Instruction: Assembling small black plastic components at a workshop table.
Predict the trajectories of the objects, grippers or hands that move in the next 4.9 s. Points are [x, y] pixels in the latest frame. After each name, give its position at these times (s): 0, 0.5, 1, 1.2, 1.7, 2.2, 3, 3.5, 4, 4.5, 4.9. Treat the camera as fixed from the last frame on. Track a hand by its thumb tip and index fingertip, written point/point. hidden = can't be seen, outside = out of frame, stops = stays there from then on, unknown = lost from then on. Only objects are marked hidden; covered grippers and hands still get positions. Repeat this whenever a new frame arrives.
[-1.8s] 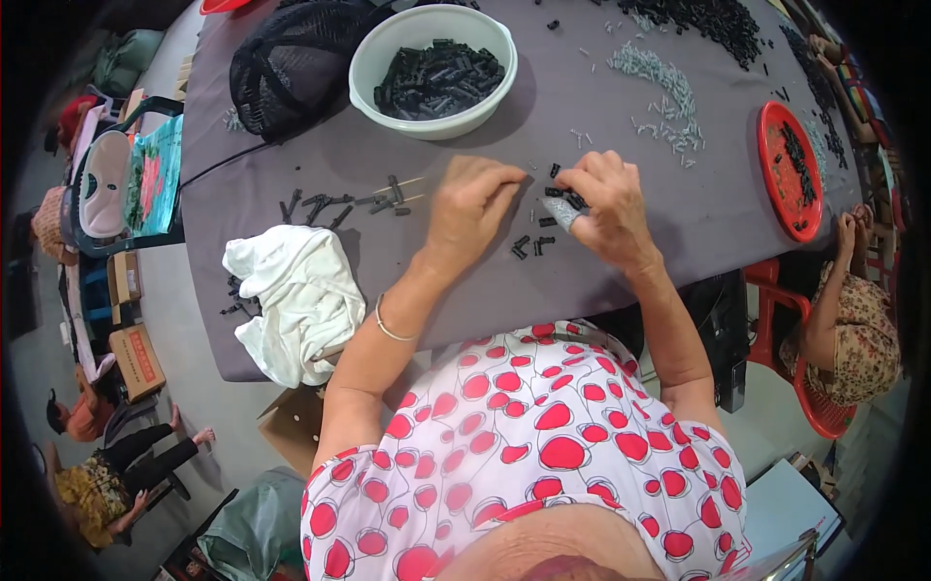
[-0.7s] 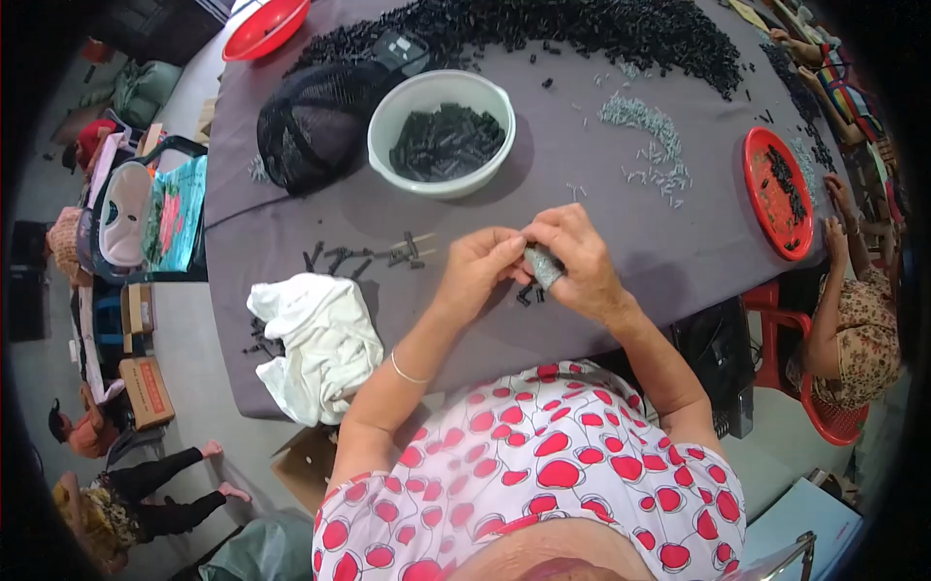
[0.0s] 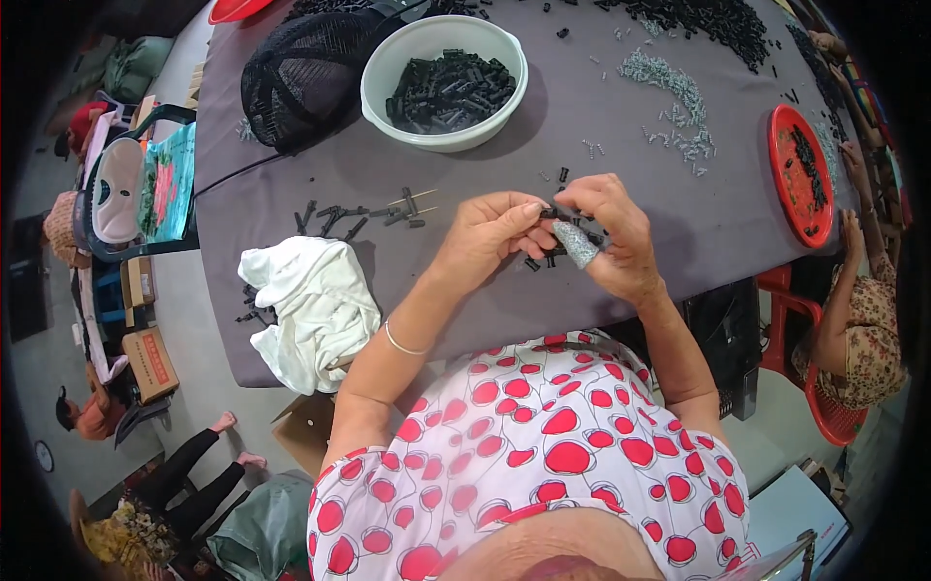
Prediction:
black plastic tube housing: [545, 212] [551, 211] [531, 201] [534, 206] [548, 214] [557, 217] [512, 174] [525, 182] [544, 197] stops
small black plastic plug: hidden hidden hidden hidden hidden hidden hidden hidden [573, 184] [562, 194] [554, 196]
small gray pin: hidden hidden hidden [605, 180] [577, 201] [563, 215] hidden hidden hidden hidden hidden
left hand: [528, 203]/[548, 210] [529, 203]/[550, 209] [519, 203]/[534, 204] [524, 208]/[536, 209] [542, 217]/[549, 212] [548, 222]/[556, 214] [500, 178]/[513, 174] [511, 184]/[524, 182] [531, 200]/[542, 196] [535, 204]/[547, 202] [536, 207]/[548, 202]
right hand: [569, 236]/[566, 198] [568, 236]/[572, 210] [596, 223]/[596, 204] [617, 200]/[615, 182] [600, 217]/[595, 199] [590, 241]/[575, 214] [583, 208]/[564, 190] [577, 206]/[558, 190] [585, 191]/[577, 174] [577, 203]/[573, 183] [566, 213]/[563, 191]

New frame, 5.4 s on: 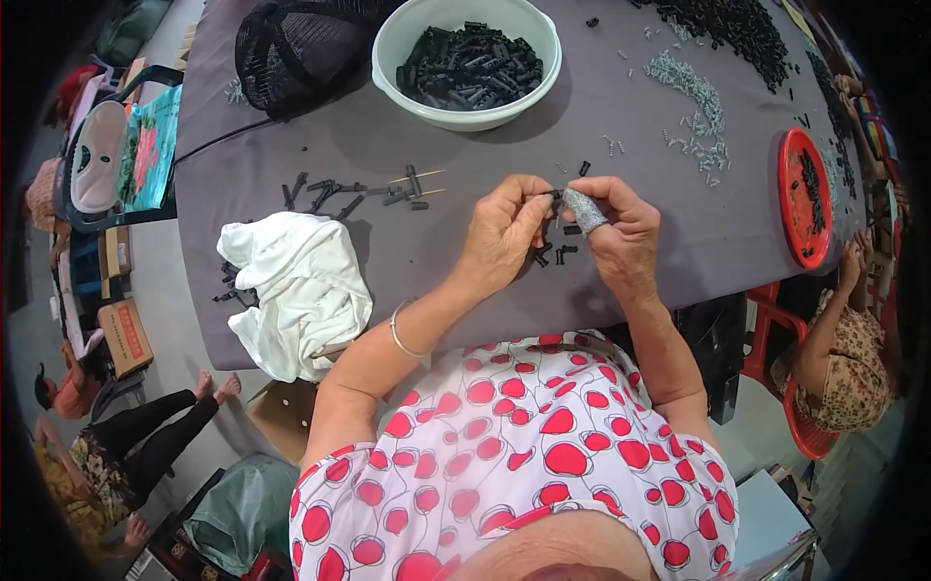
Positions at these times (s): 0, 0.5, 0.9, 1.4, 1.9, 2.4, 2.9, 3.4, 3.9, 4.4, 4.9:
black plastic tube housing: [556, 195] [548, 189] [554, 192] [555, 196] [553, 198] [555, 203] [558, 213] [562, 215] [558, 209] [552, 201] [548, 187]
left hand: [546, 200]/[551, 198] [540, 191]/[548, 196] [539, 190]/[553, 191] [542, 193]/[559, 198] [548, 202]/[555, 208] [552, 204]/[557, 210] [536, 194]/[549, 203] [545, 201]/[556, 214] [553, 214]/[556, 227] [544, 204]/[550, 215] [543, 195]/[540, 184]
right hand: [577, 208]/[571, 189] [569, 205]/[561, 183] [557, 223]/[564, 177] [551, 220]/[558, 182] [544, 228]/[558, 186] [547, 231]/[556, 188] [546, 228]/[565, 192] [548, 227]/[568, 202] [618, 191]/[609, 159] [629, 208]/[624, 188] [606, 234]/[604, 219]

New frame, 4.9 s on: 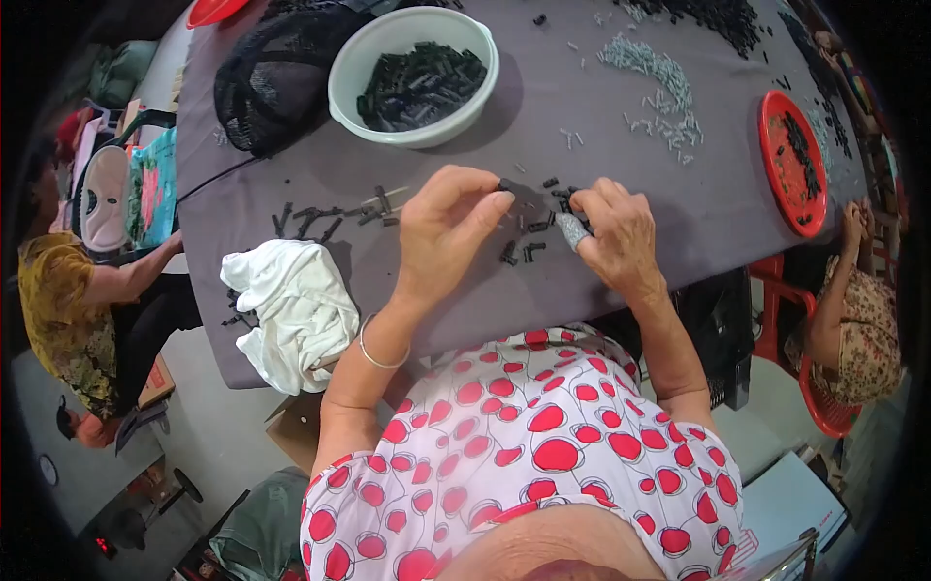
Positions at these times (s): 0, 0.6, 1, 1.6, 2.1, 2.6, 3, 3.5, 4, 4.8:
black plastic tube housing: [503, 189] [527, 179] [533, 199] [517, 199] [537, 213] [531, 205] [504, 179] [502, 180] [513, 188] [520, 194]
left hand: [499, 197]/[496, 187] [514, 177]/[515, 173] [517, 194]/[529, 193] [509, 205]/[515, 197] [527, 220]/[533, 209] [519, 210]/[528, 202] [493, 188]/[504, 179] [493, 187]/[504, 179] [504, 193]/[512, 187] [511, 200]/[521, 194]
right hand: [579, 228]/[575, 213] [572, 220]/[579, 197] [549, 231]/[548, 207] [586, 154]/[588, 143] [570, 228]/[554, 204] [578, 218]/[560, 182] [557, 186]/[540, 164] [589, 193]/[575, 172] [570, 189]/[559, 176] [568, 205]/[552, 178]

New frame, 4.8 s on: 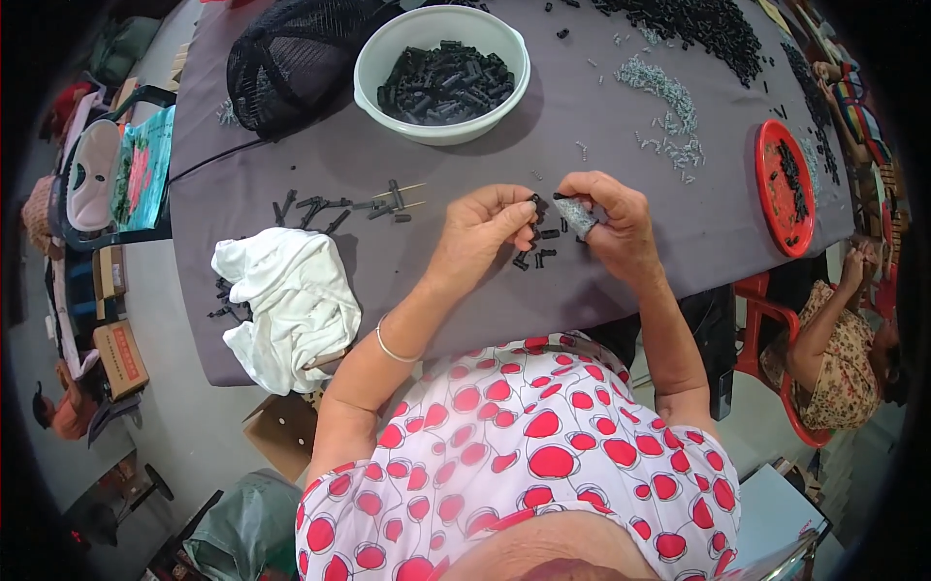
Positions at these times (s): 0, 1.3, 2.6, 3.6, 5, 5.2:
right hand: [579, 215]/[568, 187] [570, 225]/[563, 203] [562, 215]/[549, 203] [538, 227]/[540, 181] [535, 228]/[545, 194] [536, 224]/[546, 193]

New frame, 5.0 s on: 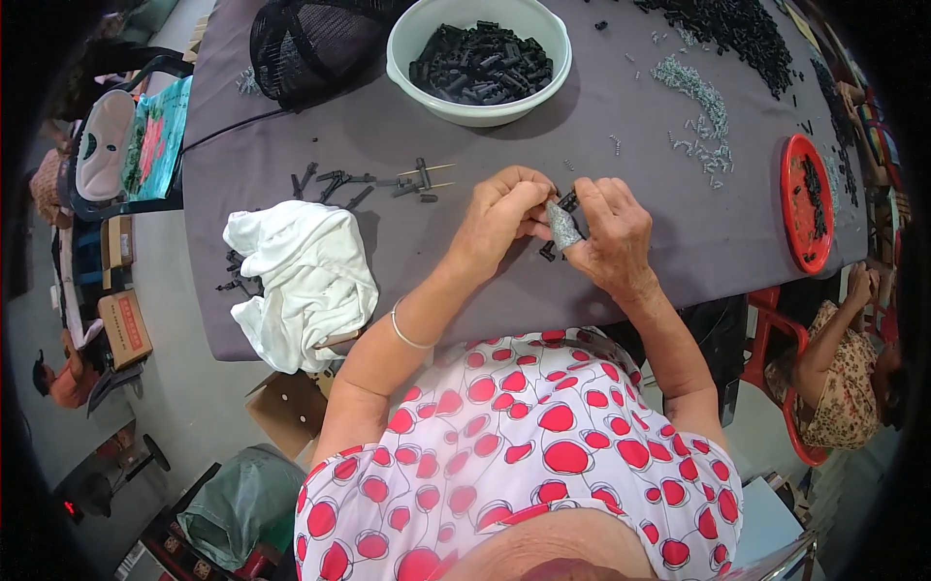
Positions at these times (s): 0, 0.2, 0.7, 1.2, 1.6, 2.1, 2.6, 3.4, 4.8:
black plastic tube housing: [566, 202] [567, 201] [568, 205] [565, 201] [552, 185] [488, 55] hidden hidden hidden
black plastic tube housing: hidden hidden hidden hidden hidden [570, 235] [570, 235] [530, 163] [554, 193]
left hand: [540, 187]/[552, 191] [541, 188]/[552, 193] [551, 193]/[556, 200] [563, 209]/[561, 208] [543, 191]/[538, 180] [482, 61]/[472, 49] [536, 212]/[537, 203] [522, 166]/[518, 154] [547, 201]/[552, 190]
right hand: [563, 219]/[576, 185] [563, 215]/[577, 184] [551, 220]/[575, 194] [629, 194]/[629, 169] [625, 208]/[624, 189] [618, 200]/[619, 188] [627, 203]/[630, 192] [614, 215]/[613, 200] [628, 205]/[622, 186]

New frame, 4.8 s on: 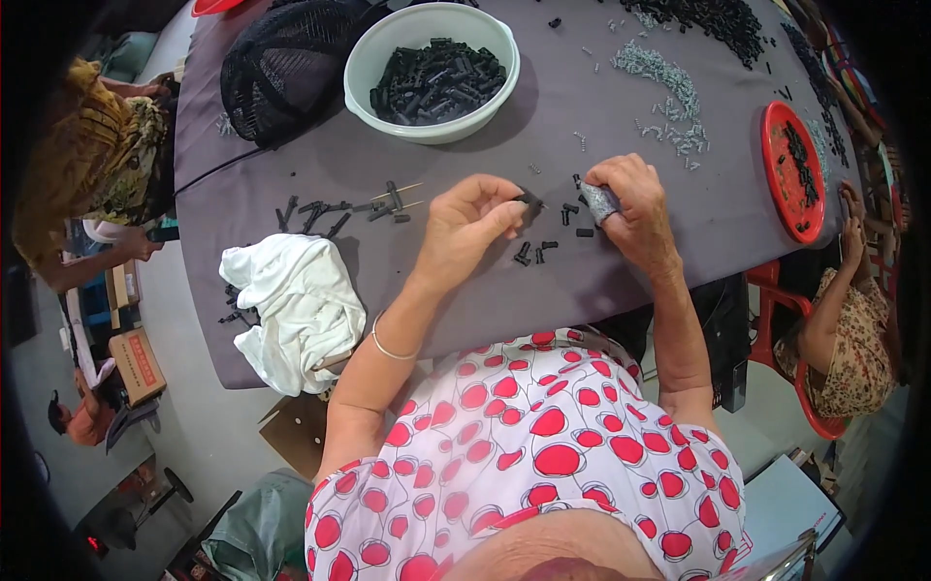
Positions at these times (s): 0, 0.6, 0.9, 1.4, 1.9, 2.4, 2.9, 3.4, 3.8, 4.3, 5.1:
black plastic tube housing: [524, 198] [524, 201] [545, 219] [545, 224] [559, 248] [541, 221] [537, 209] [543, 212] [546, 217] stops
small black plastic plug: [577, 180] [577, 180] [577, 180] [577, 180] [577, 180] [577, 180] [574, 175] [555, 210] [556, 214] [554, 217] hidden
small gray pin: hidden [569, 203] [556, 217] hidden hidden hidden hidden hidden hidden hidden hidden
left hand: [517, 206]/[522, 194] [516, 207]/[522, 197] [525, 218]/[527, 211] [525, 218]/[528, 212] [541, 240]/[550, 239] [531, 226]/[542, 224] [525, 211]/[532, 209] [530, 213]/[537, 213] [534, 217]/[542, 217] [535, 217]/[542, 224] [537, 221]/[540, 227]
right hand: [602, 199]/[593, 180] [594, 222]/[587, 200] [581, 233]/[573, 215] [577, 234]/[564, 214] [579, 266]/[572, 240] [597, 210]/[601, 192] [591, 201]/[585, 179] [587, 230]/[569, 206] [589, 233]/[572, 208] [584, 237]/[566, 213] [580, 235]/[561, 217]

